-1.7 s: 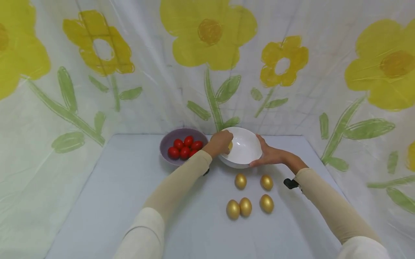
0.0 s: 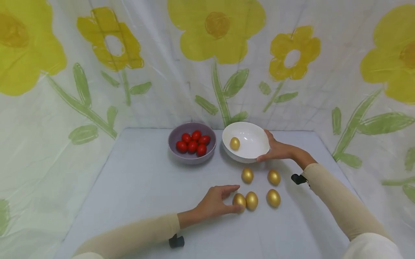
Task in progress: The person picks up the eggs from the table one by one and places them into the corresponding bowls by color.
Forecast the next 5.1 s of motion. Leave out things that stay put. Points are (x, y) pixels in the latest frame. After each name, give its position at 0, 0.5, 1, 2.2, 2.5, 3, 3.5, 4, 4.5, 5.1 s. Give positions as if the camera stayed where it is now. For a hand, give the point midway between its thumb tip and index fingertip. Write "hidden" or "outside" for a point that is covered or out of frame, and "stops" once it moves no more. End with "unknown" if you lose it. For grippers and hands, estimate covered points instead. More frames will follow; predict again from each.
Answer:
golden egg: (239, 203) (239, 202) (240, 203) (246, 143) (243, 134) (237, 139) (237, 142) stops
left hand: (239, 198) (240, 201) (240, 203) (246, 143) (243, 134) (235, 139) (233, 143) (234, 143) (238, 137) (248, 130)

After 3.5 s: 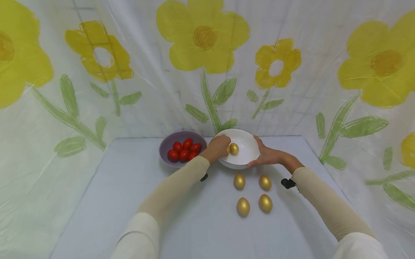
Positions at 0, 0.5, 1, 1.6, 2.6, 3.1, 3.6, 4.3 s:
golden egg: (239, 182) (239, 182) (239, 182) (239, 182) (239, 182) (239, 181) (240, 182) (250, 180)
left hand: (224, 150) (226, 150) (229, 144) (238, 137) (237, 179) (240, 182) (241, 184) (250, 179)

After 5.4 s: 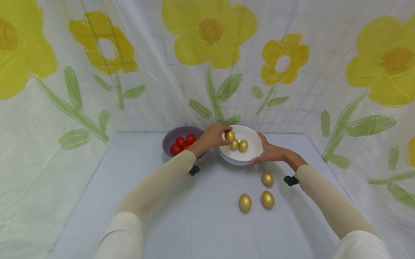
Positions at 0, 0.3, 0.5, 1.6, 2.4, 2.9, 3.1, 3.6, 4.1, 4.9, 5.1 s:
golden egg: (230, 135) (229, 139) (228, 141) hidden (228, 145) stops
left hand: (230, 136) (227, 140) (226, 142) (226, 142) (241, 130) (261, 158) (257, 173) (243, 195) (245, 203) stops

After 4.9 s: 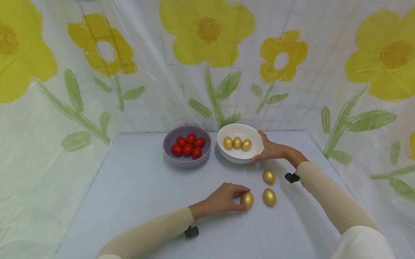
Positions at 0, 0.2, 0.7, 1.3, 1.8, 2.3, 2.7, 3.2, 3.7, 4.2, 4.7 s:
golden egg: (247, 200) (247, 200) (250, 181) (241, 148) (236, 146) (235, 149) stops
left hand: (246, 201) (247, 201) (249, 182) (240, 150) (236, 147) (232, 151) (231, 152) (231, 152) (237, 146) (260, 153) (274, 190)

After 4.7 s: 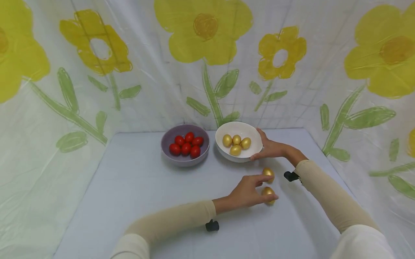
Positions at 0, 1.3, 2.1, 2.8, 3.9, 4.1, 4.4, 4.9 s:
golden egg: (268, 196) (270, 196) (273, 193) (258, 146) (244, 149) (243, 150) stops
left hand: (273, 188) (272, 197) (274, 195) (259, 149) (244, 151) (242, 151) stops

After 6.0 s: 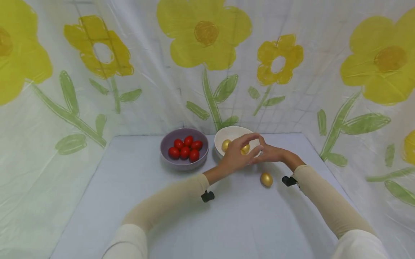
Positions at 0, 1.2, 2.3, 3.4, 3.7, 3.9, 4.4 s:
golden egg: (267, 180) (265, 179) (271, 182) (239, 142) (225, 141) (226, 143) (223, 150)
left hand: (258, 142) (264, 175) (271, 183) (240, 145) (225, 143) (222, 146) (221, 143)

